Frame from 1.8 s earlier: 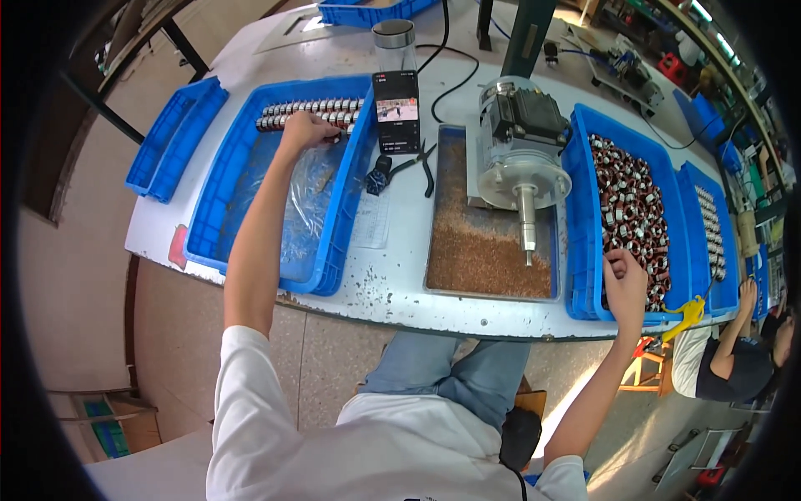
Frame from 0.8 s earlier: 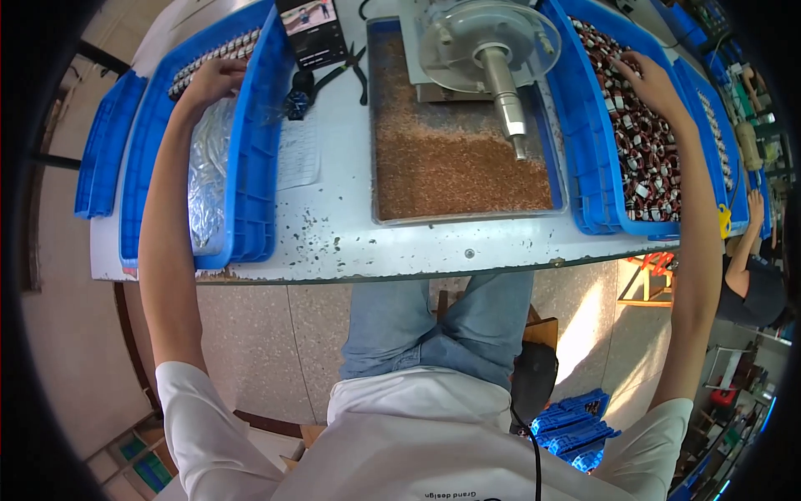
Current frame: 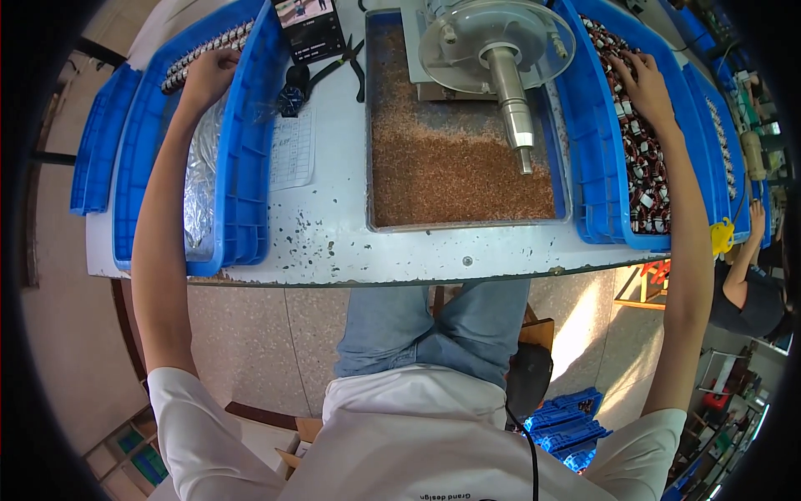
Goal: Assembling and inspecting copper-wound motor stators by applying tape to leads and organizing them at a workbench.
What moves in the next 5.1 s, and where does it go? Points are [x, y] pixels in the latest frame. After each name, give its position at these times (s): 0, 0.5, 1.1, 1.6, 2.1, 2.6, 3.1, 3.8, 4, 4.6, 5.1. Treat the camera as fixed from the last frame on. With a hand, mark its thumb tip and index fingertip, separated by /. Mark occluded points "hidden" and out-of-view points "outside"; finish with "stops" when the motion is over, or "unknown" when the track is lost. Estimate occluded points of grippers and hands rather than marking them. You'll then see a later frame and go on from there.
copper-wound ring coil with white core: hidden hidden [659, 74] [657, 81] [660, 84] [678, 69] [690, 199] [499, 284] [509, 279] [538, 224] [534, 213]
copper-wound ring coil with white core: [230, 64] [231, 66] [230, 64] [239, 60] [255, 53] [226, 52] hidden hidden hidden hidden hidden
left hand: [239, 67]/[239, 64] [237, 73]/[241, 64] [239, 70]/[241, 62] [246, 60]/[248, 49] [257, 67]/[253, 52] [232, 61]/[226, 39] [166, 46]/[156, 51] [482, 302]/[489, 261] [493, 294]/[503, 255] [516, 252]/[516, 209] [510, 233]/[510, 196]
right hand: [613, 63]/[623, 49] [624, 59]/[630, 49] [649, 64]/[659, 68] [647, 80]/[654, 73] [654, 83]/[656, 79] [673, 66]/[678, 64] [682, 211]/[695, 178] [500, 289]/[497, 247] [509, 276]/[488, 250] [539, 223]/[499, 238] [540, 206]/[496, 220]

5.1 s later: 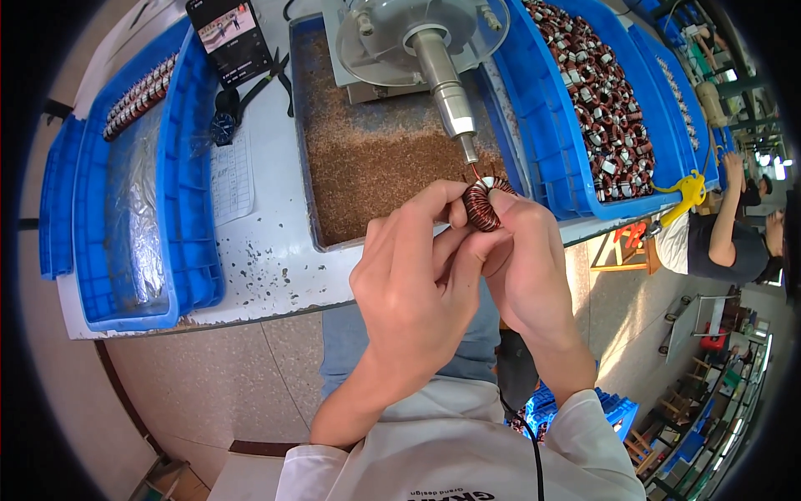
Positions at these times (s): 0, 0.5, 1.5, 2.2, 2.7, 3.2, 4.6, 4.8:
copper-wound ring coil with white core: [489, 203] [484, 194] [480, 188] [481, 192] [474, 188] [481, 237] [463, 216] [464, 209]
left hand: [467, 228]/[459, 190] [454, 227]/[448, 181] [456, 229]/[453, 177] [456, 230]/[459, 180] [449, 230]/[448, 184] [448, 262]/[450, 218] [449, 249]/[442, 197] [448, 241]/[439, 191]
right hand: [495, 195]/[448, 218] [489, 190]/[439, 209] [464, 191]/[447, 217] [466, 194]/[450, 216] [480, 182]/[433, 209] [481, 226]/[442, 230] [467, 216]/[425, 241] [466, 209]/[427, 234]

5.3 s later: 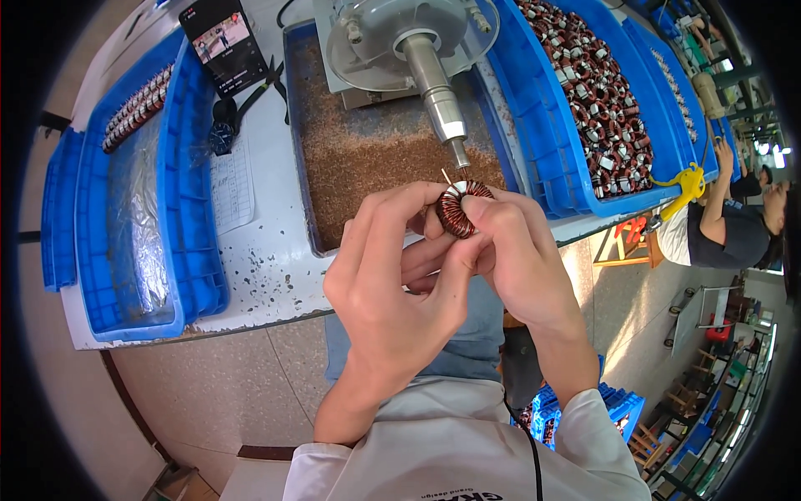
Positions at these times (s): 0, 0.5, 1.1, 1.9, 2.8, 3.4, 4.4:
copper-wound ring coil with white core: [464, 208] [459, 196] [468, 205] [475, 190] [484, 274] [443, 323] [472, 268]
left hand: [448, 239]/[436, 195] [443, 228]/[436, 184] [453, 234]/[444, 185] [458, 239]/[453, 184] [494, 292]/[477, 239] [440, 348]/[438, 329] [476, 298]/[468, 263]
right hand: [464, 202]/[431, 229] [461, 194]/[427, 218] [470, 197]/[442, 228] [460, 209]/[456, 219] [507, 249]/[455, 254] [443, 332]/[429, 310] [477, 270]/[447, 282]

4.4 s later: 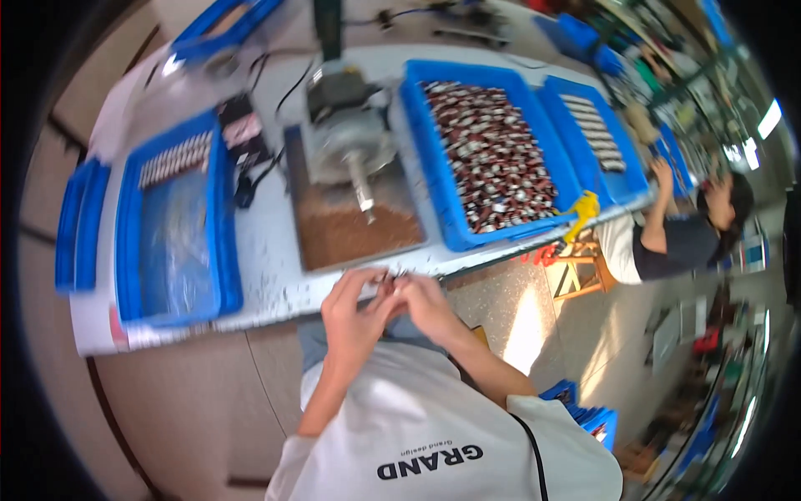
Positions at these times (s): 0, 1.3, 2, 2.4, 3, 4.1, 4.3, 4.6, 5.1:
copper-wound ring coil with white core: [392, 283] [378, 245] [378, 237] [377, 234] [376, 235] [376, 236] [375, 235] [382, 266] [371, 290]
left hand: [395, 301]/[384, 277] [375, 267]/[370, 239] [376, 261]/[368, 235] [371, 255]/[364, 232] [374, 258]/[368, 233] [371, 259]/[365, 233] [370, 259]/[365, 234] [375, 285]/[371, 260] [358, 288]/[356, 280]
right hand: [397, 286]/[380, 294] [379, 249]/[364, 260] [382, 239]/[366, 254] [380, 236]/[363, 251] [379, 236]/[363, 253] [374, 238]/[360, 253] [374, 237]/[358, 252] [377, 269]/[364, 276] [371, 298]/[364, 298]

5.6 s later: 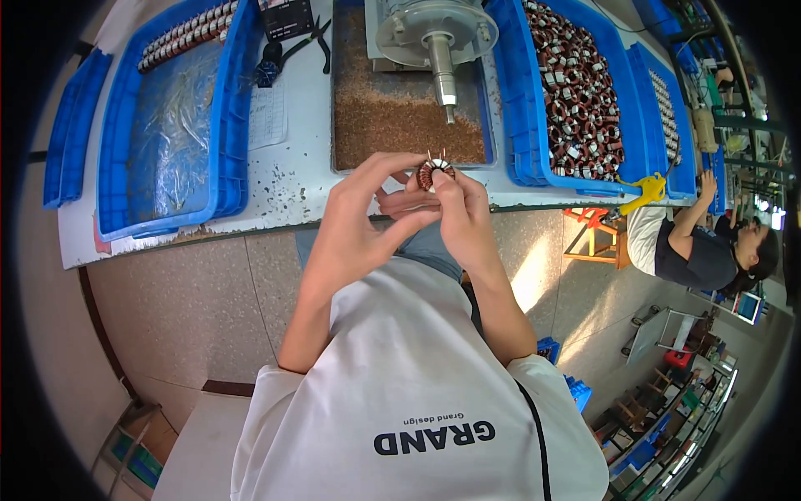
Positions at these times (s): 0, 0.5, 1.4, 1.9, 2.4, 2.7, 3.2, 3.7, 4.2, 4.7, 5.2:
copper-wound ring coil with white core: [436, 175] [441, 154] [445, 140] [448, 144] [447, 143] [443, 150] [442, 197] [433, 208] [438, 217] [447, 230] [451, 229]
left hand: [420, 210]/[422, 168] [433, 181]/[430, 141] [433, 167]/[432, 136] [431, 164]/[434, 134] [439, 167]/[437, 134] [433, 176]/[428, 142] [426, 214]/[429, 187] [420, 210]/[412, 178] [433, 240]/[435, 196] [425, 237]/[437, 194] [444, 253]/[447, 209]
right hand: [432, 178]/[413, 192] [441, 158]/[417, 169] [447, 143]/[424, 157] [448, 142]/[424, 157] [449, 142]/[425, 156] [445, 150]/[420, 163] [432, 218]/[430, 207] [423, 235]/[438, 205] [421, 243]/[451, 211] [427, 246]/[461, 211] [432, 245]/[469, 207]

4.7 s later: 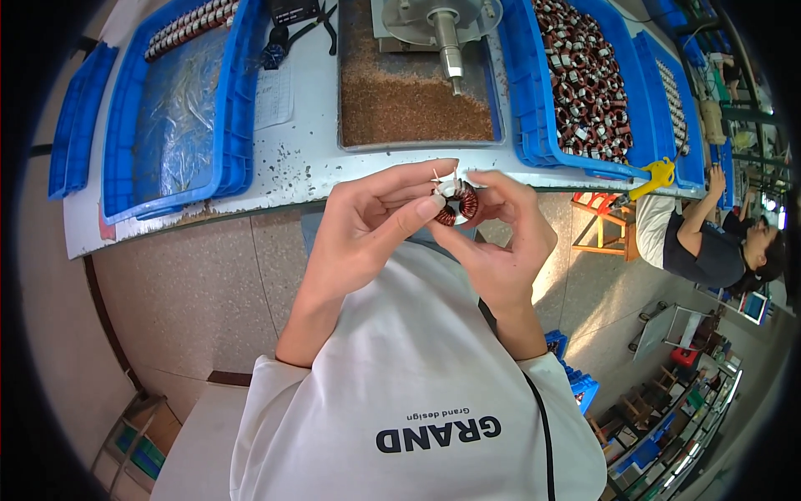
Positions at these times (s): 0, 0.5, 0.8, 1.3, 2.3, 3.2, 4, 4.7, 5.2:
copper-wound ring coil with white core: [454, 202] [458, 201] [451, 201] [454, 211] [244, 134] [188, 24] [382, 153] [427, 152] [464, 171]
left hand: [432, 208]/[444, 165] [452, 225]/[454, 180] [441, 222]/[443, 184] [451, 227]/[454, 193] [258, 140]/[245, 116] [199, 20]/[193, 21] [346, 220]/[380, 72] [439, 232]/[423, 23] [457, 194]/[437, 97]
right hand: [434, 221]/[469, 182] [439, 219]/[477, 178] [455, 207]/[461, 184] [531, 158]/[535, 155] [572, 81]/[581, 69] [588, 72]/[590, 71] [591, 76]/[593, 72] [595, 73]/[596, 69] [492, 187]/[483, 132]

